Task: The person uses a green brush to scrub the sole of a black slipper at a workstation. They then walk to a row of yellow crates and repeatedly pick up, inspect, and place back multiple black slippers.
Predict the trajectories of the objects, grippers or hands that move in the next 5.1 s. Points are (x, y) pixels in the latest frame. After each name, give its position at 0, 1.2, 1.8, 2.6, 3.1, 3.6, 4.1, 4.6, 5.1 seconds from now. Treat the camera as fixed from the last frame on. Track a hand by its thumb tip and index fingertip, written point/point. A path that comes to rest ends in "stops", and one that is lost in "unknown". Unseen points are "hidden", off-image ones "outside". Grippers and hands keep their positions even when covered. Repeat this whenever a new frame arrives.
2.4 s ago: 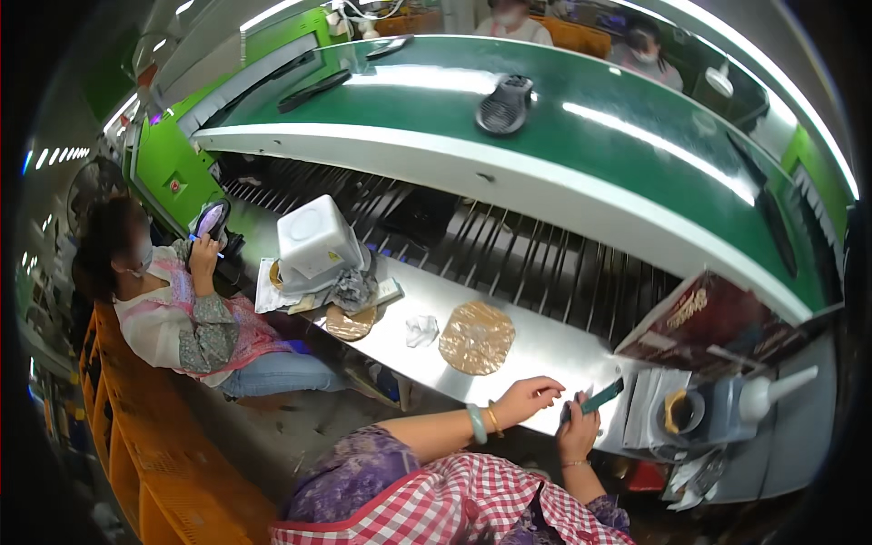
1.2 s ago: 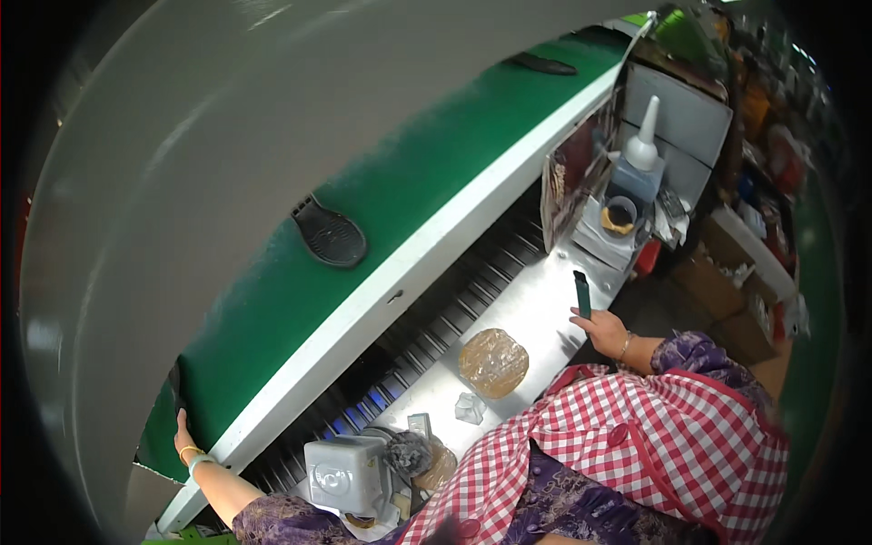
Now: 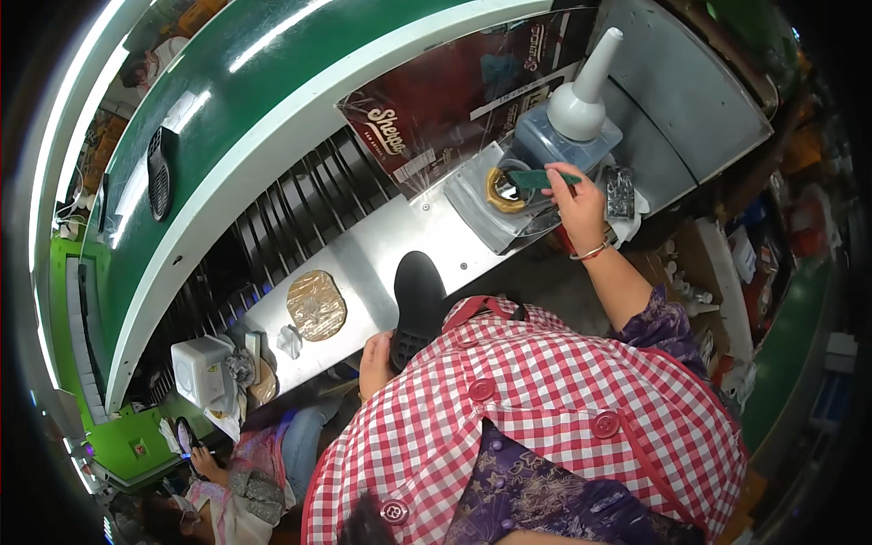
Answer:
green brush: (540, 178) (514, 212) (511, 226) (404, 310) (410, 323) (420, 342) (435, 364) (433, 377) (420, 385)
black slipper sole: (417, 311) (402, 280) (396, 299) (376, 326) (372, 314) (376, 315) (388, 322) (409, 329) (426, 347)
left hand: (394, 341)/(391, 329) (368, 289)/(397, 267) (363, 305)/(392, 284) (325, 349)/(377, 304) (327, 333)/(372, 294) (332, 328)/(372, 285) (342, 326)/(389, 284) (353, 318)/(414, 285) (371, 308)/(452, 300)
right hand: (551, 174)/(547, 167) (522, 211)/(520, 204) (525, 222)/(519, 217) (421, 294)/(411, 288) (424, 304)/(414, 304) (433, 323)/(425, 324) (445, 348)/(437, 346) (441, 360)/(434, 359) (417, 366)/(418, 364)

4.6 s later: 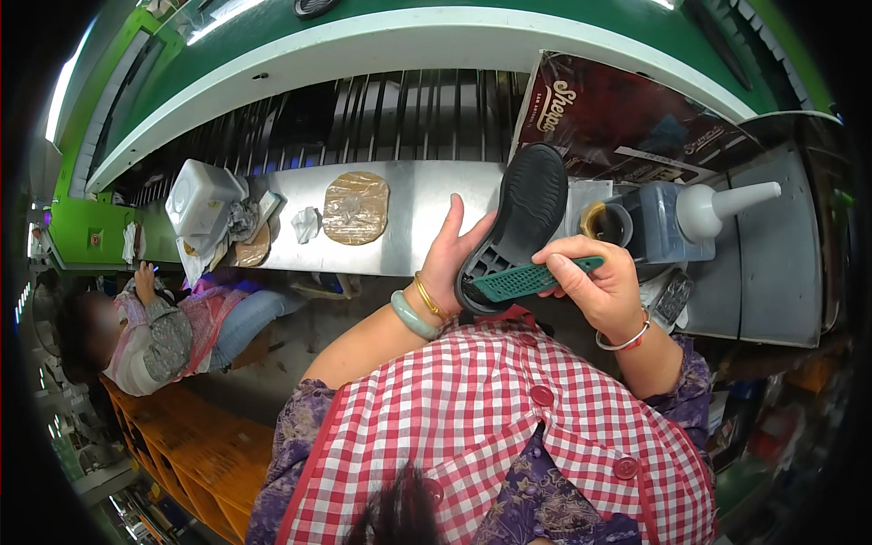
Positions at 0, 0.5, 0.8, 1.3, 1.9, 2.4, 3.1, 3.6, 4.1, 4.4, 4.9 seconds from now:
green brush: (529, 279) (515, 277) (504, 276) (497, 275) (528, 279) (598, 249) (616, 243) (615, 250) (537, 238) (530, 236) (542, 233)
black slipper sole: (516, 229) (521, 258) (515, 272) (521, 288) (522, 289) (493, 255) (450, 266) (464, 237) (478, 207) (481, 207) (487, 206)
left hand: (452, 194)/(523, 207) (478, 196)/(547, 241) (483, 195)/(551, 254) (500, 205)/(548, 263) (499, 202)/(546, 274) (461, 224)/(490, 239) (409, 284)/(450, 283) (423, 255)/(465, 253) (420, 241)/(485, 227) (431, 250)/(489, 229) (454, 269)/(504, 243)
right hand: (554, 262)/(540, 262) (537, 248)/(525, 256) (522, 247)/(511, 256) (508, 253)/(501, 258) (546, 255)/(537, 263) (632, 235)/(618, 236) (626, 245)/(623, 238) (631, 250)/(623, 246) (573, 233)/(549, 221) (569, 233)/(544, 223) (576, 234)/(559, 220)

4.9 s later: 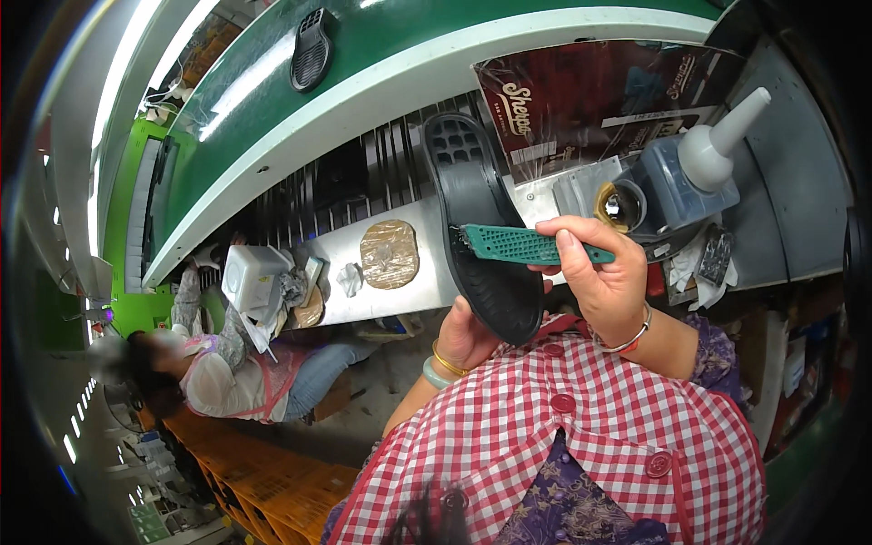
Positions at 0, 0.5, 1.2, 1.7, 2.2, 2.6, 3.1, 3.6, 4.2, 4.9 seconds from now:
green brush: (526, 247) (550, 210) (537, 249) (531, 267) (522, 294) (508, 303) (492, 295) (503, 294) (531, 292) (576, 281)
black slipper sole: (481, 228) (499, 241) (501, 237) (501, 232) (502, 235) (516, 247) (524, 284) (524, 293) (528, 298) (518, 302)
left hand: (459, 299)/(513, 255) (483, 323)/(530, 281) (462, 293)/(523, 267) (448, 271)/(513, 252) (439, 267)/(503, 254) (442, 261)/(507, 252) (467, 253)/(523, 263) (483, 255)/(525, 275) (485, 257)/(526, 279) (468, 253)/(515, 279)
right hand: (561, 238)/(541, 228) (592, 193)/(567, 191) (567, 225)/(548, 231) (555, 246)/(539, 251) (542, 274)/(530, 276) (528, 283)/(514, 284) (499, 274)/(495, 283) (511, 267)/(505, 280) (540, 271)/(530, 281) (593, 260)/(582, 270)

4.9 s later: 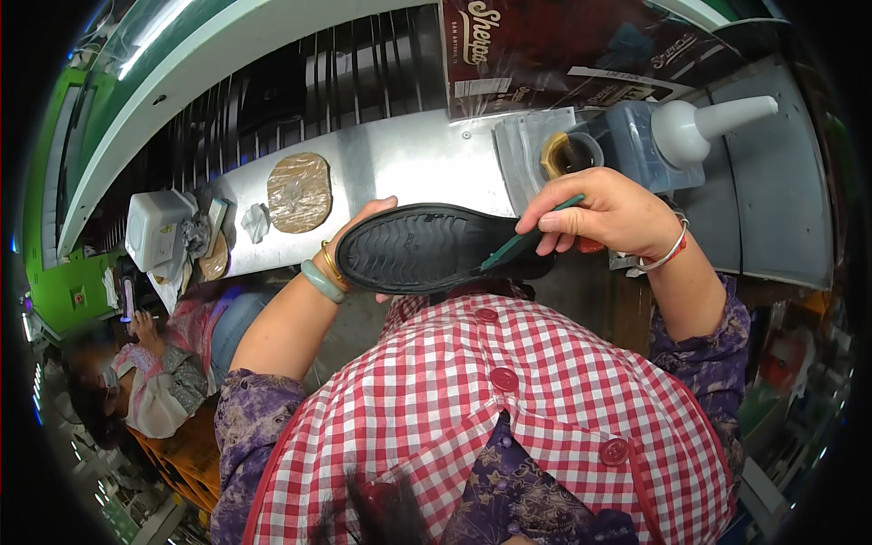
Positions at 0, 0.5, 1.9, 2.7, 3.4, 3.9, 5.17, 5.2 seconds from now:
green brush: (522, 240) (377, 216) (489, 178) (606, 208) (606, 187) (613, 185) (591, 213) (591, 213)
black slipper sole: (443, 249) (411, 179) (98, 82) (111, 74) stops
left hand: (388, 193)/(442, 225) (332, 195)/(393, 187) (60, 171)/(77, 123) (372, 237)/(394, 239) (395, 242)/(414, 244) (405, 239)/(425, 241) (484, 308)/(495, 327) (493, 310)/(502, 329)
right hand: (545, 218)/(529, 227) (460, 217)/(442, 194) (571, 189)/(558, 170) (652, 218)/(643, 204) (643, 187)/(635, 181) (638, 195)/(633, 189) (441, 334)/(430, 324) (450, 334)/(438, 323)

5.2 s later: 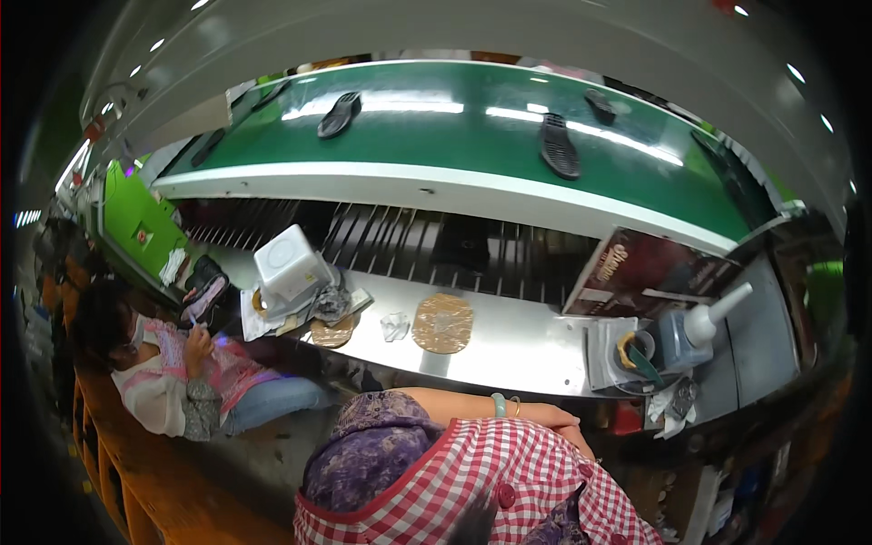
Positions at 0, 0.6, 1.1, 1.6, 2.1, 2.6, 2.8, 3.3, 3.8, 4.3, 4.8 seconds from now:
left hand: (577, 419)/(575, 437) (650, 494)/(635, 499) outside (626, 496)/(627, 493) outside outside outside unknown
right hand: (541, 435)/(532, 428) (622, 484)/(620, 476) (631, 539)/(628, 532) outside outside unknown

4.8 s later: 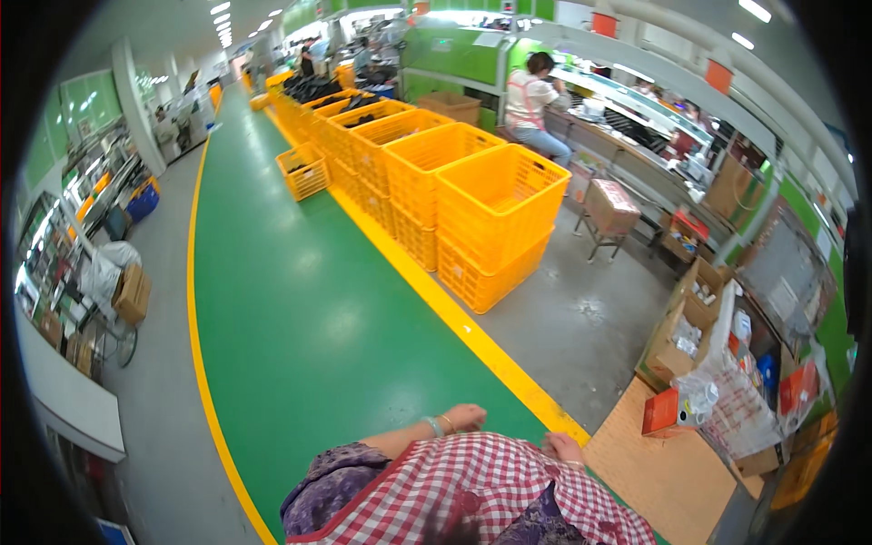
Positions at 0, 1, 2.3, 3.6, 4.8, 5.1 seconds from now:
black slipper sole: hidden hidden hidden (341, 122) (342, 116) (361, 102)
black slipper sole: hidden hidden hidden hidden (329, 106) (352, 99)
left hand: (483, 418)/(483, 423) (357, 256)/(364, 261) (290, 151)/(294, 157) (316, 107)/(319, 110) (322, 102)/(323, 105) (337, 105)/(339, 109)
right hand: (551, 440)/(546, 439) (364, 262)/(361, 269) (303, 155)/(302, 160) (344, 124)/(351, 119) (342, 117)/(348, 115) (355, 106)/(362, 108)

